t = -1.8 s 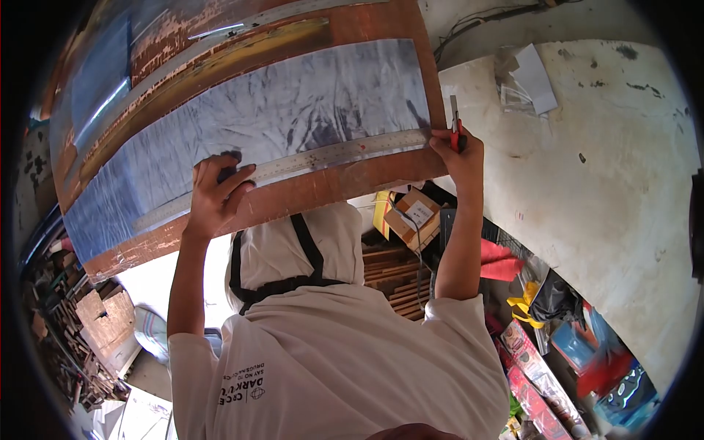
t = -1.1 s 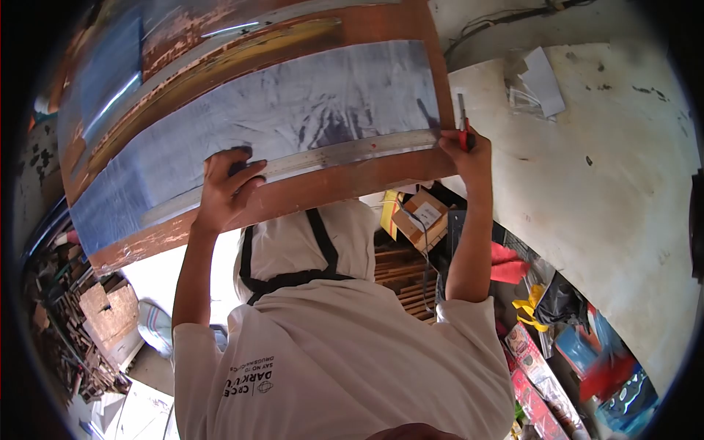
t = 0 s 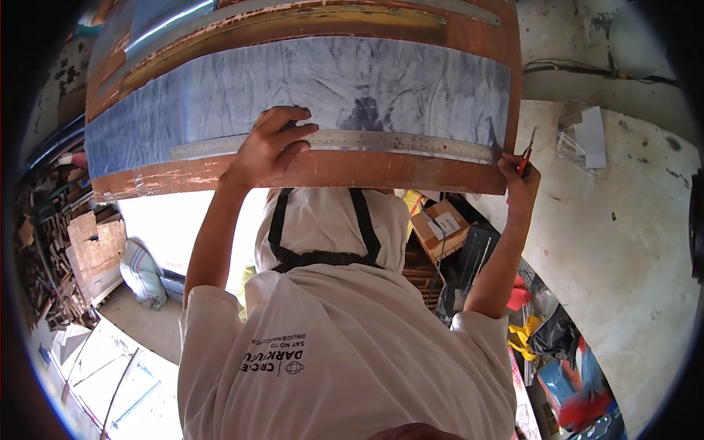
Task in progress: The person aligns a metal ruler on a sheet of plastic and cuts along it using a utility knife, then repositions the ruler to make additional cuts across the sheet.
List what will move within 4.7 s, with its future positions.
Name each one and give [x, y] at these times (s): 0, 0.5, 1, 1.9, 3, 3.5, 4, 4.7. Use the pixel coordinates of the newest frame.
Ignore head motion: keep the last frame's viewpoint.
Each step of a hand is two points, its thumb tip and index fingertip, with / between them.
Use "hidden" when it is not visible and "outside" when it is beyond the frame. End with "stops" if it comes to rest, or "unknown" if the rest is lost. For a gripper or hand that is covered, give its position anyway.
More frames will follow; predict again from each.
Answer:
red utility knife: [525, 159] [526, 159] [525, 160] [525, 160] [525, 159] [525, 163] [363, 187] [354, 188]
small dark squeegee card: [290, 124] [290, 125] [289, 125] [292, 125] [311, 121] [331, 120] [320, 120] hidden
left hand: [302, 150]/[312, 129] [302, 148]/[312, 130] [301, 149]/[311, 131] [312, 152]/[314, 132] [331, 146]/[332, 134] stops
right hand: [499, 161]/[503, 155] [500, 160]/[504, 155] [500, 160]/[504, 155] [501, 160]/[504, 155] [501, 160]/[503, 156] [503, 158]/[509, 155] [359, 216]/[373, 176] [345, 227]/[361, 183]

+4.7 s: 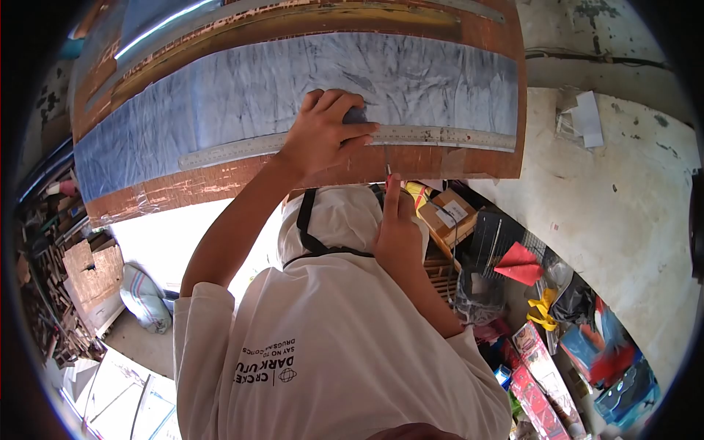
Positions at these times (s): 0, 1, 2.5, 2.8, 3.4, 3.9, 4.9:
short metal ruler: hidden [369, 132] [301, 171] [242, 112] [229, 31] [203, 42] [203, 42]
long metal ruler: [259, 4] [259, 4] [259, 4] [259, 4] [259, 4] [250, 26] [222, 9]
red utility knife: [391, 181] [391, 190] [420, 174] [361, 112] [280, 9] outside outside
small dark squeegee card: hidden [351, 117] hidden hidden [145, 162] [143, 144] [143, 156]
right hand: [383, 221]/[399, 176] [384, 224]/[402, 182] [418, 184]/[401, 142] [365, 123]/[344, 91] [278, 28]/[271, 5] [248, 11]/outside [196, 8]/outside

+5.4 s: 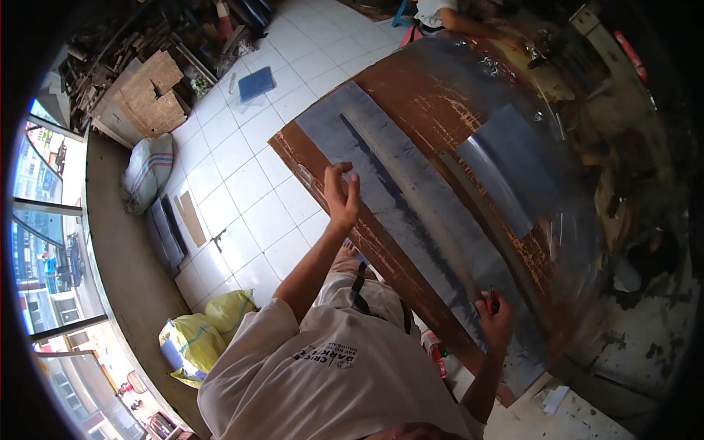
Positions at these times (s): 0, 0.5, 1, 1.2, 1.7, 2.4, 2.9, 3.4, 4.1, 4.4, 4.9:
long metal ruler: [440, 214] [421, 230] [413, 233] [411, 238] [409, 240] [411, 234] [415, 231] [417, 227] [416, 228] [409, 225] [409, 240]
red utility knife: [492, 302] [464, 279] [465, 287] [465, 288] [454, 273] [452, 275] [453, 273] [457, 272] [459, 269] [457, 270] [434, 252]
small dark squeegee card: [376, 174] [317, 109] stops
left hand: [355, 175]/[349, 167] [328, 109]/[316, 100] [326, 111]/[317, 99] [325, 110]/[317, 98] [322, 112]/[316, 100] [322, 111]/[316, 100] [322, 111]/[315, 101] [327, 110]/[318, 99] stops
right hand: [477, 302]/[486, 297] [454, 279]/[463, 273] [460, 288]/[465, 283] [461, 290]/[464, 286] [451, 279]/[459, 268] [446, 280]/[460, 276] [446, 278]/[457, 270] [445, 269]/[460, 274] [446, 266]/[461, 272] [450, 269]/[463, 272] [424, 256]/[445, 241]

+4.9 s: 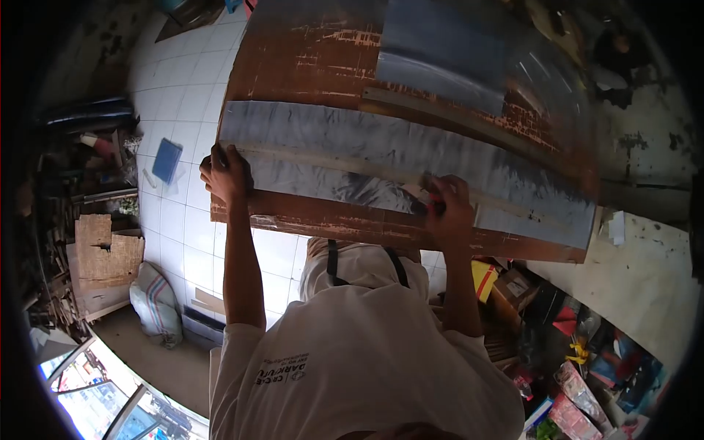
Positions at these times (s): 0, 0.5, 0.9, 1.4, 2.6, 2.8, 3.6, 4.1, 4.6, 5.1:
long metal ruler: [396, 176] [401, 177] [426, 182] [444, 183] [401, 167] [401, 166] [394, 165] [369, 165] [359, 163] [379, 170]
red utility knife: [433, 203] [363, 204] [496, 229] [545, 222] [550, 213] [555, 197] [481, 109] stops
right hand: [426, 207]/[435, 180] [369, 208]/[374, 172] [493, 217]/[504, 210] [537, 212]/[534, 217] [537, 200]/[536, 209] [541, 190]/[549, 204] [351, 157]/[343, 126] [323, 186]/[323, 154] stops

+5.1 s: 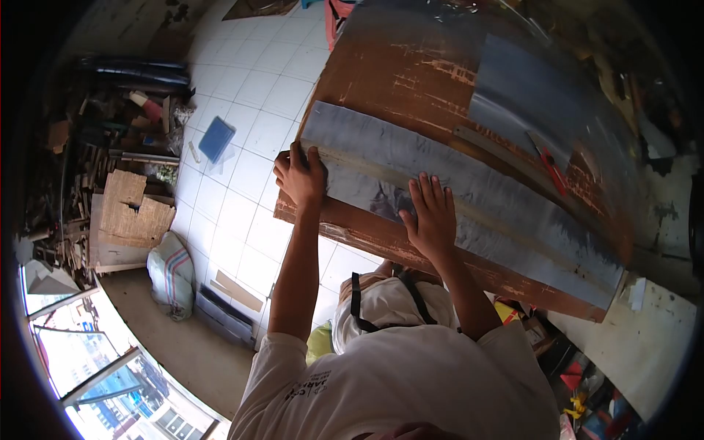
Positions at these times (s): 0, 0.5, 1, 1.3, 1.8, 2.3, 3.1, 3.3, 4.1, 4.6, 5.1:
long metal ruler: [460, 209] [491, 222] [513, 229] [510, 233] [533, 240] [521, 246] [534, 253] [532, 253] [569, 261] [562, 258] [539, 249]
left hand: [314, 150]/[297, 142] [383, 138]/[362, 114] unknown
right hand: [404, 211]/[414, 182] [408, 213]/[421, 184] [474, 235]/[486, 210] [520, 255]/[532, 232] [536, 266]/[544, 242] [554, 279]/[563, 259] [580, 289]/[588, 274] [582, 288]/[589, 274] [582, 289]/[589, 276] [607, 269]/[608, 262] [555, 170]/[555, 163]

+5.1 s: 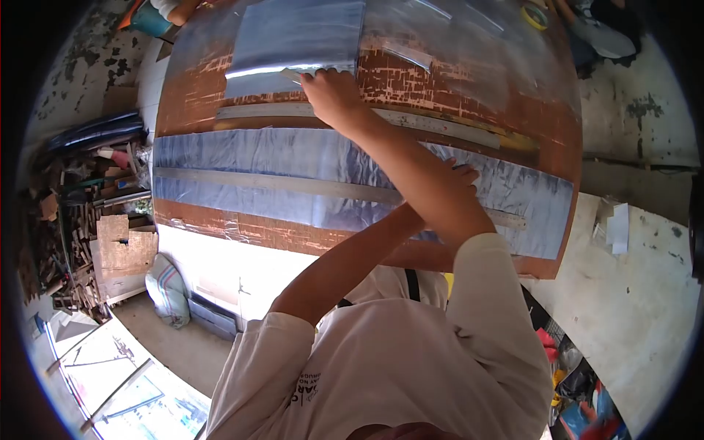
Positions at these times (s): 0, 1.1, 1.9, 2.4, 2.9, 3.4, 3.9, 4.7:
long metal ruler: [347, 190] [406, 195] [403, 196] [403, 196] [402, 196] [403, 196] [399, 195] [391, 203]
red utility knife: [308, 79] [468, 262] [465, 259] [464, 262] hidden hidden hidden [535, 259]
left hand: [462, 205]/[467, 191] [464, 207]/[477, 200] [462, 208]/[479, 202] unknown
right hand: [312, 91]/[310, 83] [464, 271]/[478, 242] [458, 266]/[475, 237] [457, 265]/[475, 237] [457, 269]/[473, 239] [457, 270]/[474, 238] [455, 270]/[472, 240] [518, 262]/[527, 253]

